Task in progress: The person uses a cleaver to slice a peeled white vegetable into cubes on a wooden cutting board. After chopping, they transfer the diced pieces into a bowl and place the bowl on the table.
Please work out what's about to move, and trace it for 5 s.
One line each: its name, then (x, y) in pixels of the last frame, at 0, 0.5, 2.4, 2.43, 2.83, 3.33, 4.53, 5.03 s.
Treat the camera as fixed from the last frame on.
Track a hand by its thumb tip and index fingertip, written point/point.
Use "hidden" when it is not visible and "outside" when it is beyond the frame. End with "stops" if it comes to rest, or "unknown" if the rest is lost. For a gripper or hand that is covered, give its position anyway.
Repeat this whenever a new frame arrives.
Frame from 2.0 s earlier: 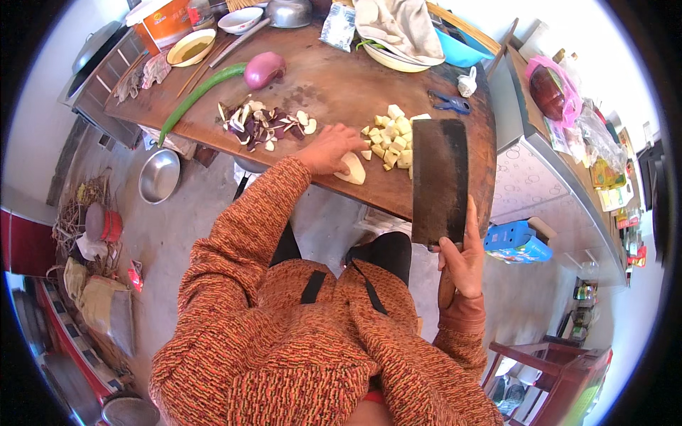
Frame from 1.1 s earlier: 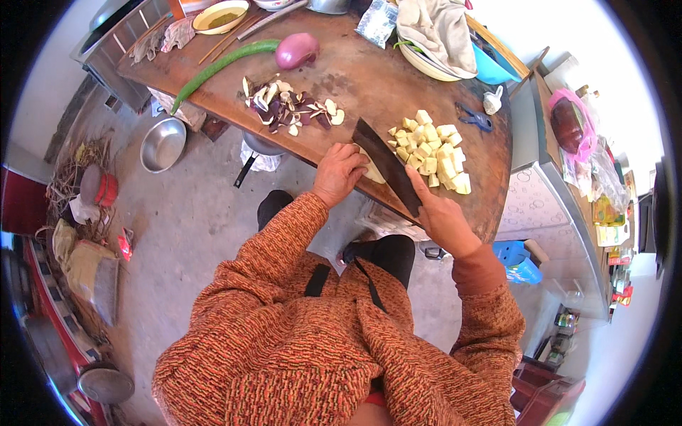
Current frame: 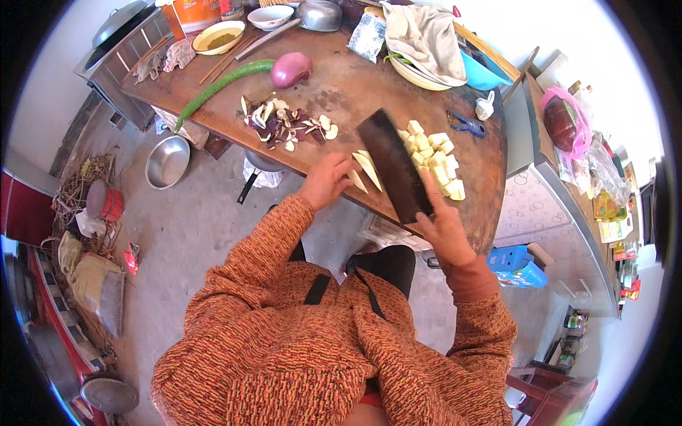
cleaver with wooden handle: (399, 174) (434, 181) (432, 164) (443, 166) (495, 211) (485, 215) (483, 198) (481, 198)
left hand: (350, 184)/(357, 167) (368, 185)/(373, 162) (367, 186)/(358, 158) (369, 186)/(362, 157) (400, 163)/(395, 133) (382, 158)/(375, 132) (375, 152)/(362, 127) (332, 135)/(322, 118)
right hand: (423, 214)/(428, 168) (446, 230)/(464, 181) (435, 208)/(459, 166) (443, 212)/(469, 172) (479, 247)/(508, 228) (480, 243)/(499, 230) (473, 225)/(492, 211) (472, 226)/(486, 214)

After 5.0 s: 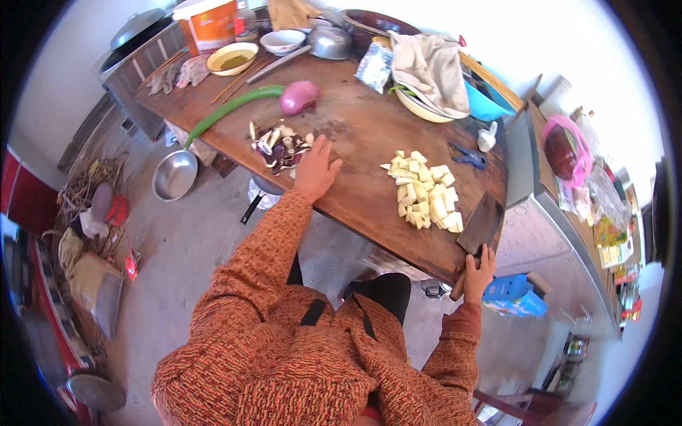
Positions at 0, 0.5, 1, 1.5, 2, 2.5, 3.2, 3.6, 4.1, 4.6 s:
cleaver with wooden handle: (480, 229) (480, 231) (482, 227) (483, 214) stops
left hand: (337, 164)/(327, 146) (336, 184)/(340, 174) (334, 184)/(339, 174) (327, 186)/(335, 176) (328, 187)/(335, 177) (331, 191)/(338, 179) (331, 189)/(338, 178) (323, 202)/(333, 187) (324, 211)/(333, 194) (326, 219)/(334, 201)
right hand: (470, 257)/(484, 245) (468, 258)/(484, 245) (474, 256)/(488, 239) (495, 249)/(501, 239) (489, 250)/(490, 243) (491, 255)/(489, 250) (491, 256)/(489, 251) (492, 273)/(488, 268) (484, 281)/(486, 276) (439, 128)/(440, 115)

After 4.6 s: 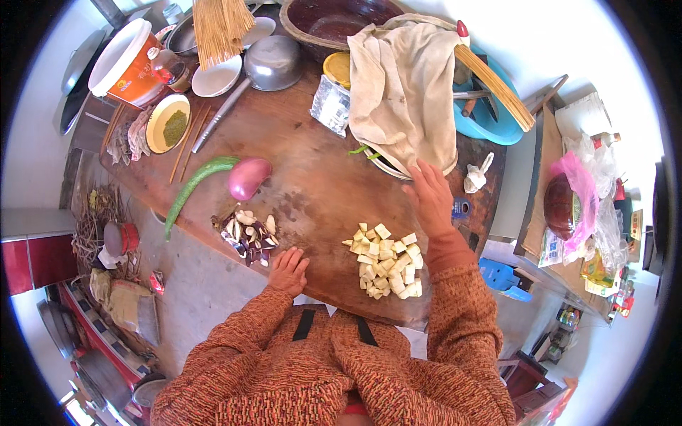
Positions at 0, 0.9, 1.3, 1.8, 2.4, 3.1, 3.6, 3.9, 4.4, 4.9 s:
large cream enamel bowl: (394, 160) (394, 160) (394, 160) (398, 155) (380, 176) (358, 189) (294, 224) (283, 239) (275, 262) (238, 292)
steel bowl of tomatoes and green peppers: (399, 149) (399, 149) (403, 139) (407, 135) (391, 154) (412, 150) (389, 152) (388, 159) (389, 153) (389, 153)
beige cloth: (405, 94) (405, 94) (405, 94) (405, 94) (410, 93) (418, 92) (411, 95) (413, 98) (436, 68) (444, 98)
left hand: (303, 273)/(307, 259) (306, 274)/(310, 261) (350, 222)/(345, 206) (384, 151)/(380, 147) (360, 181)/(363, 176) (327, 212)/(332, 201) (259, 269)/(262, 247) (246, 281)/(250, 262) (240, 303)/(244, 282) (216, 331)/(216, 310)
right hand: (411, 189)/(413, 174) (421, 177)/(419, 171) (434, 172)/(430, 160) (428, 174)/(430, 165) (435, 195)/(437, 183) (450, 191)/(454, 177) (421, 191)/(421, 180) (420, 202)/(417, 185) (524, 81)/(527, 70) (439, 261)/(446, 244)

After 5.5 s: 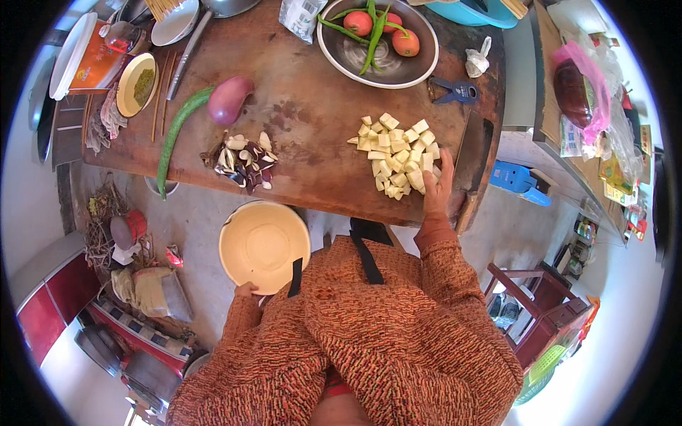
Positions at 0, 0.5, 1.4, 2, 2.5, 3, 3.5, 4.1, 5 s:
pile of diced white vegetable: (396, 155) (382, 161) (369, 159) (361, 157) (347, 173) (334, 186) (303, 227) (287, 239) (224, 249)
large cream enamel bowl: (264, 247) (319, 228) (340, 234) (328, 229) (325, 230) (324, 230) (321, 233) (308, 237) (228, 254)
left hand: (253, 285)/(257, 280) (291, 252)/(292, 241) (310, 248)/(312, 237) (299, 250)/(299, 235) (300, 248)/(303, 236) (296, 250)/(297, 238) (298, 251)/(300, 235) (286, 261)/(287, 246) (247, 290)/(240, 273)
right hand: (422, 172)/(439, 152) (385, 181)/(400, 164) (347, 237)/(355, 217) (369, 146)/(384, 126) (345, 216)/(346, 199) (355, 141)/(360, 117) (322, 224)/(312, 212) (312, 236)/(298, 224) (319, 203)/(316, 196)

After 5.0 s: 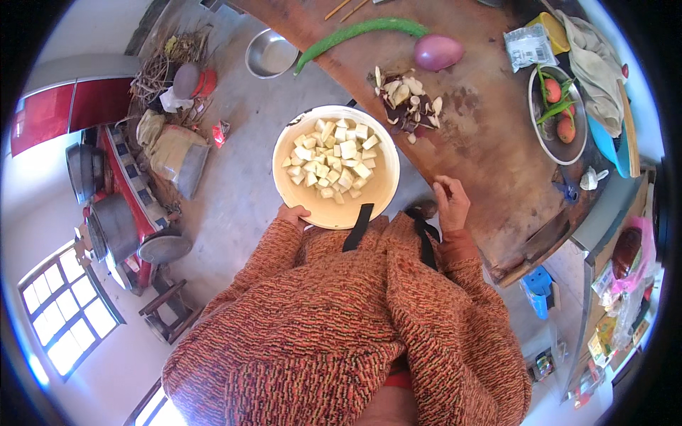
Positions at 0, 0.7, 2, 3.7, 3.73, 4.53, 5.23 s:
pile of diced white vegetable: (331, 160) (486, 164) (513, 162) stops
large cream enamel bowl: (336, 167) (493, 174) (515, 166) stops
left hand: (308, 210)/(307, 191) (422, 179)/(427, 162) (357, 126)/(361, 115) unknown
right hand: (438, 185)/(440, 179) (507, 251)/(523, 248) (486, 188)/(503, 170) (422, 2)/(441, 10) (422, 2)/(439, 10) outside outside

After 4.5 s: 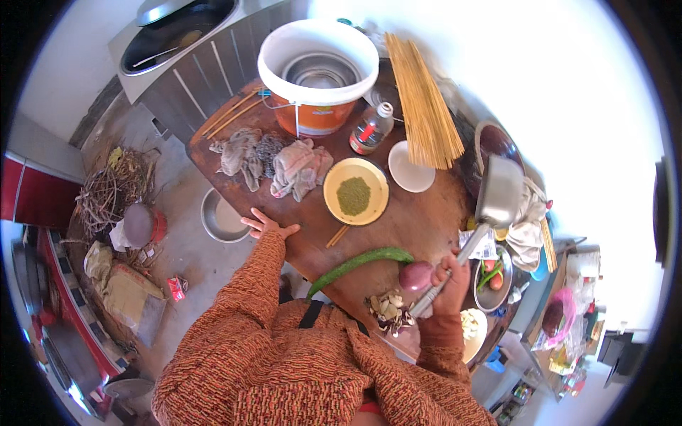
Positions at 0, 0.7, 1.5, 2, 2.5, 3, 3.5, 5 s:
long-handled steel ladle: (499, 194) (460, 95) (449, 205) (455, 199) stops
right hand: (451, 254)/(453, 247) (433, 187)/(434, 171) (407, 239)/(430, 235) (405, 223)/(428, 226) (402, 225)/(427, 221) (397, 276)/(415, 260) (371, 309)/(377, 299) (347, 320)/(348, 311)

